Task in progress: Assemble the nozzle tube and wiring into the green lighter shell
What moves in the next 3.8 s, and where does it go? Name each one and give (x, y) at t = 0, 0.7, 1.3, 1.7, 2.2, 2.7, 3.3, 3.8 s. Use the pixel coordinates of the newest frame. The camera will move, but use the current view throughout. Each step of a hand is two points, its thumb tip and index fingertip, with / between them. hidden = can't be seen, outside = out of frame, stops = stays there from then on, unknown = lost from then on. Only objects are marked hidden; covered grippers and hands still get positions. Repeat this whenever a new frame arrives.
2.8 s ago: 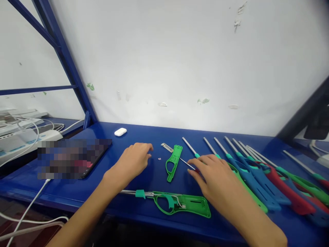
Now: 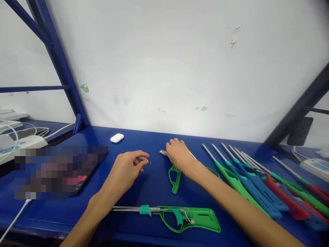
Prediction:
clear lighter fuel tank: (165, 153) (176, 174) (177, 174) (177, 173) (178, 173) stops
tiny white plastic ring: hidden hidden (162, 161) (164, 163) (167, 165) (170, 167) (171, 169) (171, 170)
left hand: (148, 160)/(150, 159) (165, 162)/(163, 165) (165, 157)/(162, 159) (166, 158)/(161, 163) (166, 160)/(164, 161) (171, 164)/(169, 166) (174, 166)/(172, 167) (171, 165)/(167, 160)
right hand: (163, 154)/(165, 147) (175, 175)/(173, 177) (175, 175)/(174, 177) (174, 176)/(172, 178) (176, 176)/(175, 177) (177, 174)/(175, 173) (180, 174)/(172, 172) (181, 172)/(172, 170)

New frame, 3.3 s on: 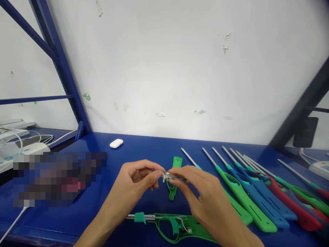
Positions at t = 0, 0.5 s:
left hand: (167, 170)/(167, 172) (164, 170)/(162, 164)

